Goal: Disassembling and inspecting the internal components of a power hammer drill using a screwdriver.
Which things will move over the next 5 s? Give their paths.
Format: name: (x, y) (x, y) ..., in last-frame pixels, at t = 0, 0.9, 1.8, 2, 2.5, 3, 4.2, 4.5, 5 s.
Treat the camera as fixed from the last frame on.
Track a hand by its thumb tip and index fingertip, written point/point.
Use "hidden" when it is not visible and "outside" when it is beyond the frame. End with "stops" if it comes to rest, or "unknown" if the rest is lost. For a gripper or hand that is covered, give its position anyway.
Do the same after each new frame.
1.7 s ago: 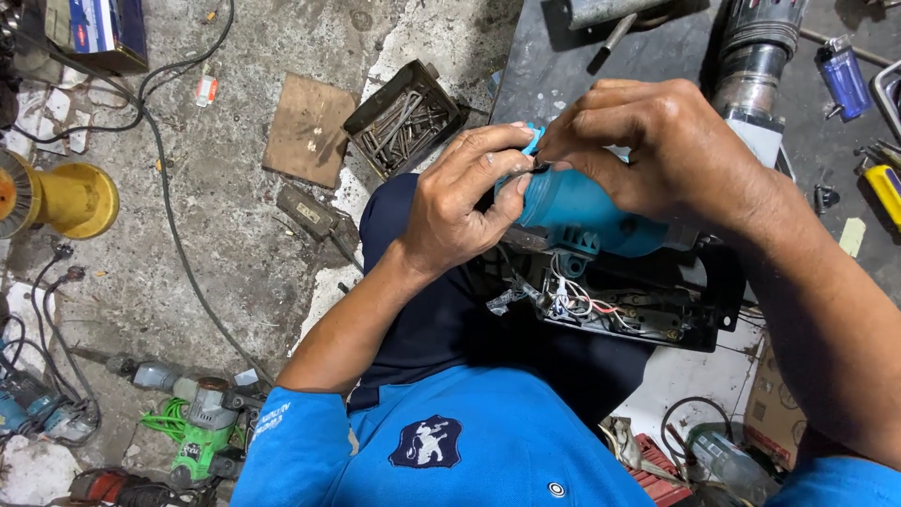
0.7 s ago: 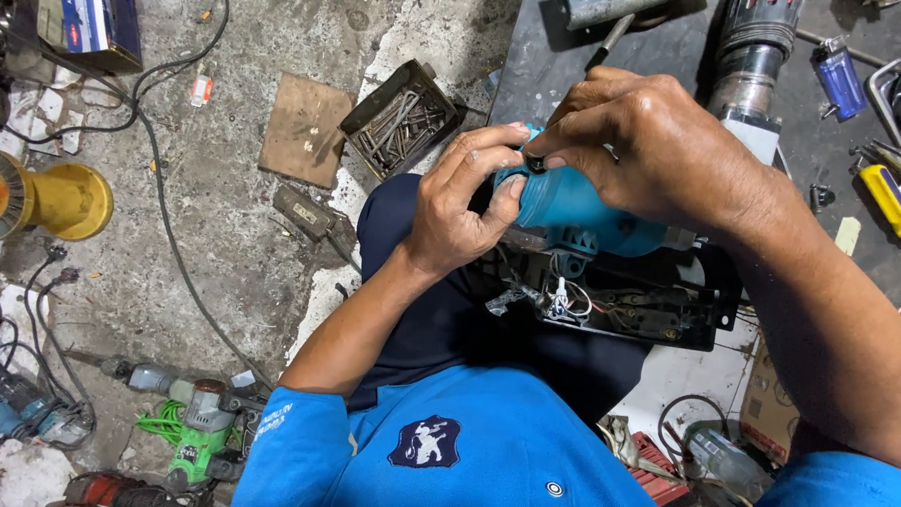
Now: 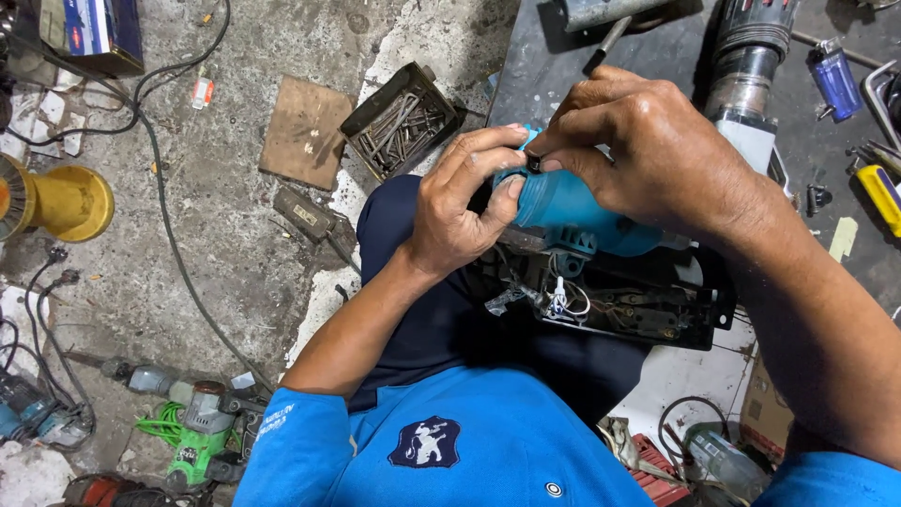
left hand: (517, 177)/(523, 160) (517, 179)/(519, 157) (519, 179)/(522, 159) (518, 180)/(522, 160) (519, 180)/(520, 157) (518, 178)/(519, 158) (518, 178)/(520, 162) (523, 177)/(532, 156) (531, 190)/(544, 164)
right hand: (544, 156)/(537, 153) (536, 168)/(535, 160) (544, 164)/(544, 146) (544, 162)/(543, 146) (535, 159)/(538, 151) (545, 157)/(531, 162) (535, 157)/(538, 162) (539, 152)/(568, 184) (557, 214)/(570, 162)

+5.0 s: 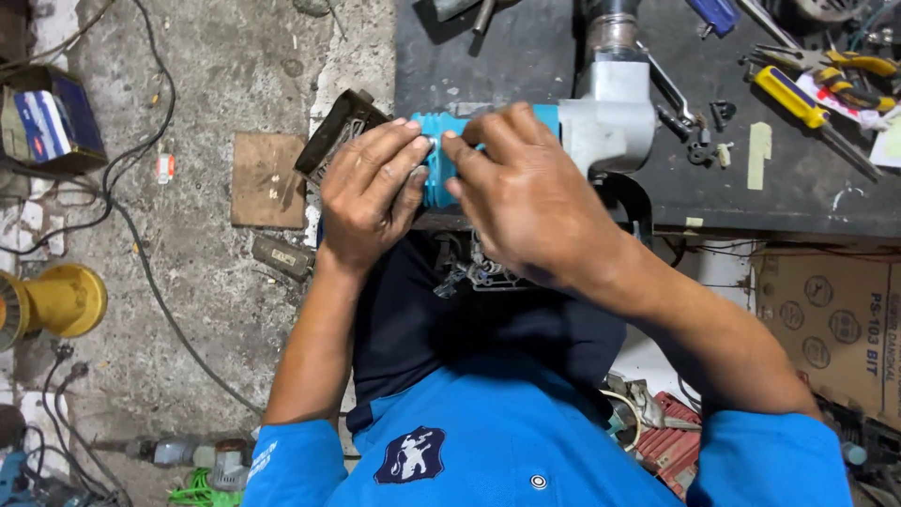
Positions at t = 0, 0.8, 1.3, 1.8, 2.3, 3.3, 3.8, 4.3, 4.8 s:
teal and silver hammer drill: (535, 162) (548, 154) stops
left hand: (422, 168)/(426, 141) (444, 139)/(434, 131) (449, 133)/(439, 128) (444, 138)/(436, 128) (443, 138)/(438, 128) (442, 139)/(438, 131) (437, 140)/(435, 134) (431, 140)/(438, 129) (446, 136)/(433, 129)
right hand: (447, 183)/(444, 132) (792, 149)/(804, 129) (748, 144)/(762, 128) (777, 117)/(799, 95) (646, 159)/(654, 137) (512, 232)/(527, 149) (512, 226)/(525, 156) (564, 433)/(542, 417) (628, 287)/(626, 248)

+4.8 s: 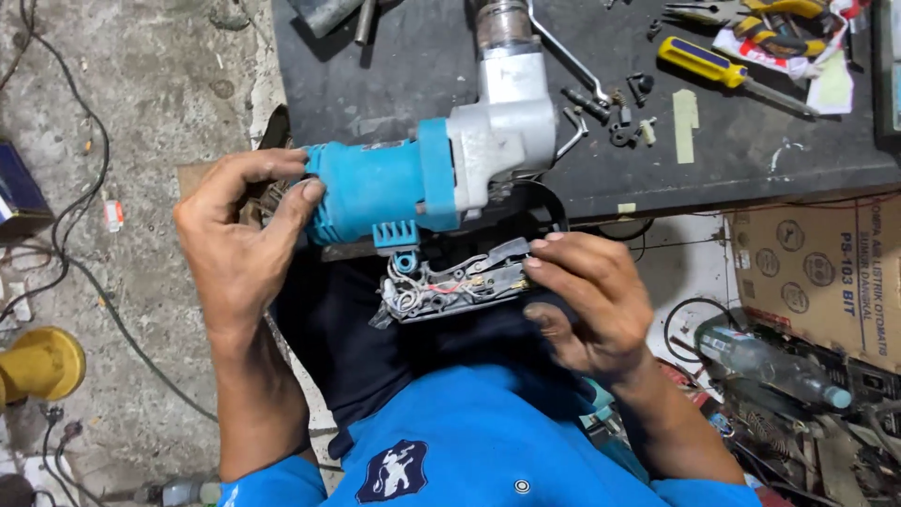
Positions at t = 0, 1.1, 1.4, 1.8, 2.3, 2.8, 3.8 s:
yellow and blue screwdriver: (726, 72) (726, 72) (726, 72) (726, 72) (719, 70) (773, 7) (422, 104)
left hand: (318, 176)/(302, 171) (312, 178)/(304, 176) (309, 184)/(312, 174) (306, 185)/(305, 177) (283, 205)/(287, 171) (281, 199)/(306, 180) (394, 170)/(391, 162)
right hand: (531, 312)/(528, 266) (402, 302)/(412, 207) (399, 294)/(410, 208) (524, 195)/(520, 170) (715, 98)/(736, 69) (766, 35)/(765, 2) (400, 108)/(406, 62)

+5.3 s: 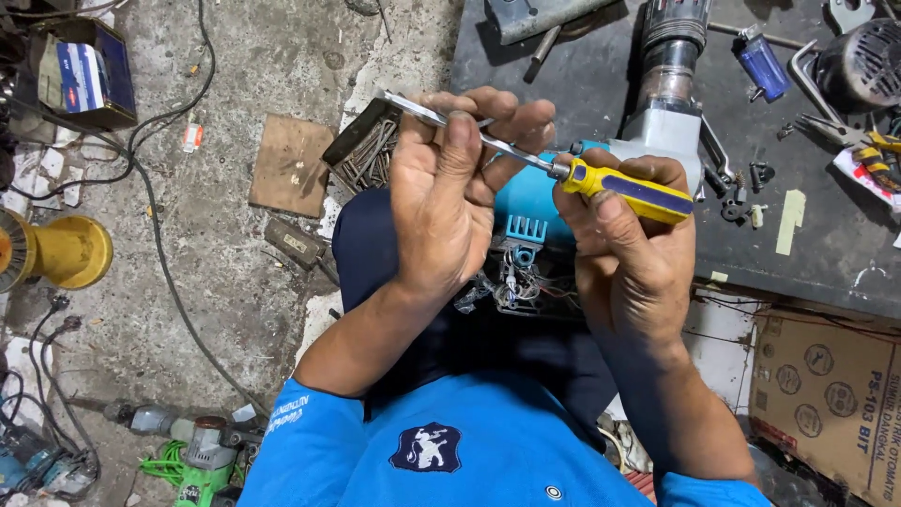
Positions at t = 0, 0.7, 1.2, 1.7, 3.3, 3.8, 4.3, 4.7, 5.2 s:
yellow and blue screwdriver: (570, 173) (572, 175) (569, 184) (651, 155) hidden hidden (464, 92) (467, 84) (457, 75)
left hand: (462, 122)/(469, 112) (494, 146)/(492, 136) (516, 164)/(511, 154) (409, 149)/(448, 104) (462, 239)/(487, 221) (571, 463)/(555, 468) (448, 170)/(456, 134) (492, 203)/(482, 147) (495, 204)/(475, 146)
right hand: (602, 202)/(629, 172) (604, 198)/(639, 178) (597, 207)/(631, 182) (710, 158)/(709, 132) unknown

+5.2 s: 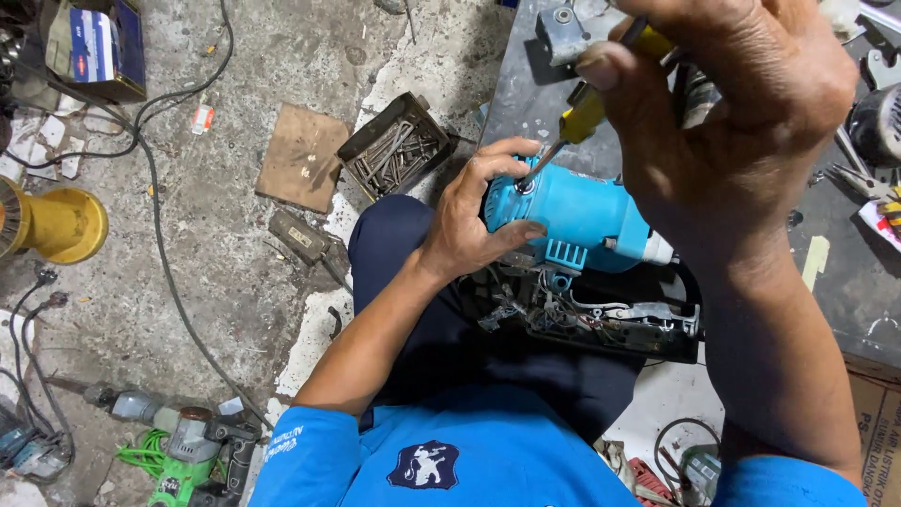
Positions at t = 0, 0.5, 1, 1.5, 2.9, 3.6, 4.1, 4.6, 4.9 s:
yellow and blue screwdriver: (580, 120) (576, 107) (574, 99) (580, 96) (583, 99) outside (886, 241) (815, 231) (789, 223)
left hand: (540, 230)/(525, 170) (539, 232)/(516, 165) (539, 231)/(518, 167) (539, 230)/(522, 169) (539, 229)/(525, 172) (540, 227)/(535, 184) stops
right hand: (606, 50)/(625, 22) (629, 62)/outside (584, 86)/outside (568, 96)/(609, 1) (569, 94)/(607, 12) outside (848, 229)/(856, 221) (796, 234)/(808, 216) (781, 241)/(785, 220)

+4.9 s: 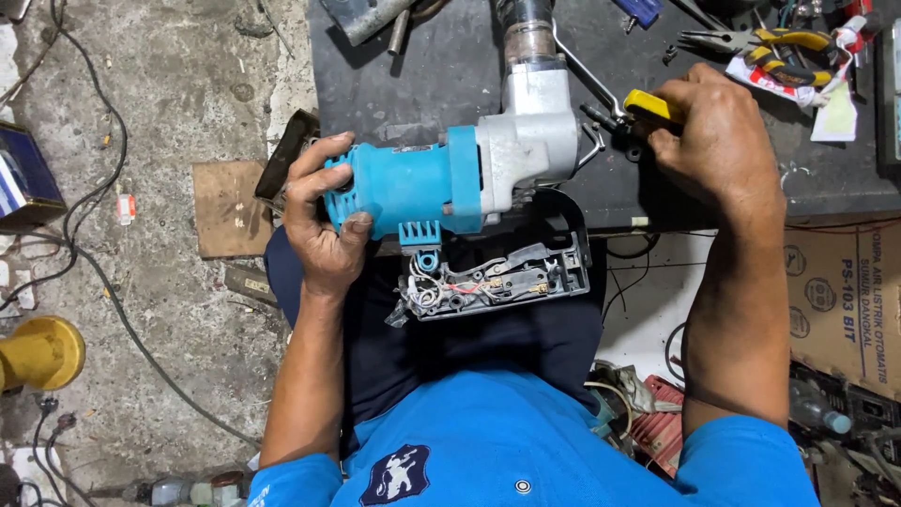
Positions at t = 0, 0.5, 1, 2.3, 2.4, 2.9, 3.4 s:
teal and silver hammer drill: (463, 179) (463, 183) (462, 183) (465, 183) (462, 183) (479, 178) (494, 179)
yellow and blue screwdriver: (659, 111) (664, 103) (671, 100) (751, 134) (730, 132) (707, 145) (709, 161)
left hand: (362, 219)/(344, 174) (361, 214)/(330, 136) (359, 213)/(337, 140) (372, 246)/(340, 132) (367, 233)/(344, 130) (382, 182)/(346, 98) (354, 177)/(407, 72)
right hand: (657, 132)/(655, 109) (668, 119)/(678, 99) (670, 118)/(680, 107) (746, 141)/(749, 127) (738, 129)/(740, 121) (714, 135)/(716, 120) (706, 148)/(718, 129)

